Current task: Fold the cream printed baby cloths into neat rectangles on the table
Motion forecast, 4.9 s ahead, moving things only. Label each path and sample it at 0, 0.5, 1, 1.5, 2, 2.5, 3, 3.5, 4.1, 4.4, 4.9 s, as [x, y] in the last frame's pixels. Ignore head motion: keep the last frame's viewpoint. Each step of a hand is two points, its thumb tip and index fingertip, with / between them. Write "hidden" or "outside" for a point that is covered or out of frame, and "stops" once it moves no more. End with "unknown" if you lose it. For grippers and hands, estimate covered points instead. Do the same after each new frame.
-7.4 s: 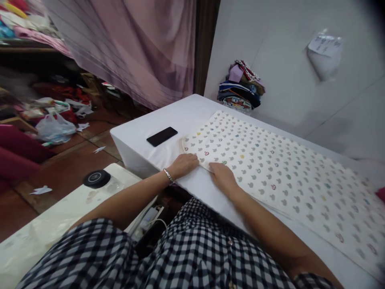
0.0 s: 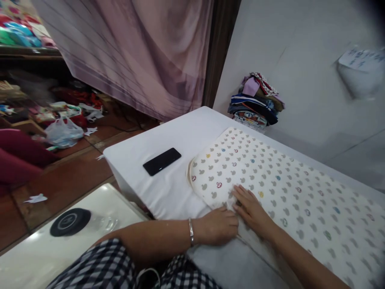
cream baby cloth with mushroom print: [290, 190] [301, 206] [300, 207] [299, 206] [299, 205] [298, 206] [304, 213] [300, 209] [295, 204] [300, 209] [299, 206]
left hand: [235, 234]/[231, 233] [201, 178]/[195, 177] [190, 171]/[185, 169] [188, 169]/[183, 169] [189, 169]/[185, 169] [184, 169]/[183, 167] [188, 168]/[184, 168] [190, 167]/[183, 163] [222, 183]/[214, 178] [286, 273]/[278, 265] outside/[308, 287]
right hand: [235, 206]/[230, 191] [246, 250]/[241, 224] [239, 255]/[236, 227] [240, 251]/[234, 226] [242, 249]/[237, 228] [245, 247]/[240, 227] [246, 240]/[241, 229] [281, 268]/[272, 256] outside outside outside

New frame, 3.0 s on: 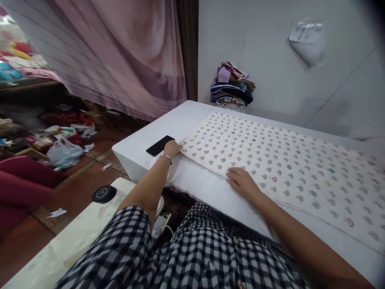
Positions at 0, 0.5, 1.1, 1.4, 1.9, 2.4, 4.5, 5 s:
cream baby cloth with mushroom print: [265, 153] [262, 151] [260, 150] [262, 151] [262, 150] [264, 147] stops
left hand: [181, 147]/[178, 148] [182, 146]/[176, 145] [206, 148]/[201, 147] [255, 189]/[252, 189] [280, 195]/[273, 197] [283, 198]/[279, 198] [296, 202]/[298, 203] [308, 208]/[307, 210]
right hand: [229, 180]/[226, 176] [253, 189]/[249, 187] [313, 213]/[305, 206] [307, 207]/[300, 204] [309, 206]/[303, 206] [310, 208]/[303, 205] outside outside

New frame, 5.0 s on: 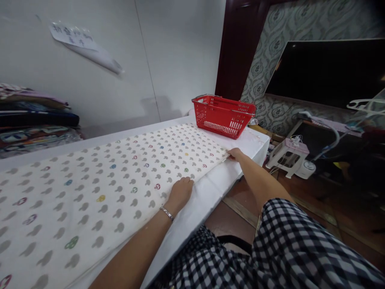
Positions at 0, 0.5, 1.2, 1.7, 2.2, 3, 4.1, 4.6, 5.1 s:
cream baby cloth with mushroom print: [126, 172] [126, 173] [126, 173] [125, 173] [122, 174] [126, 174] [129, 179] [132, 176] [132, 176]
left hand: [189, 187]/[191, 187] [192, 188]/[193, 189] [192, 181]/[192, 175] [191, 178]/[187, 169] [189, 178]/[184, 169] [155, 199]/[149, 187] [137, 214]/[132, 200] outside unknown
right hand: [226, 151]/[227, 152] [227, 152]/[229, 155] [215, 158]/[213, 153] unknown

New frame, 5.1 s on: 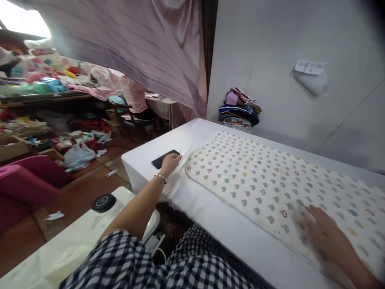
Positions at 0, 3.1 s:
left hand: [182, 156]/[180, 159] [226, 133]/[223, 130]
right hand: [307, 221]/[304, 210] [238, 203]/[236, 186]

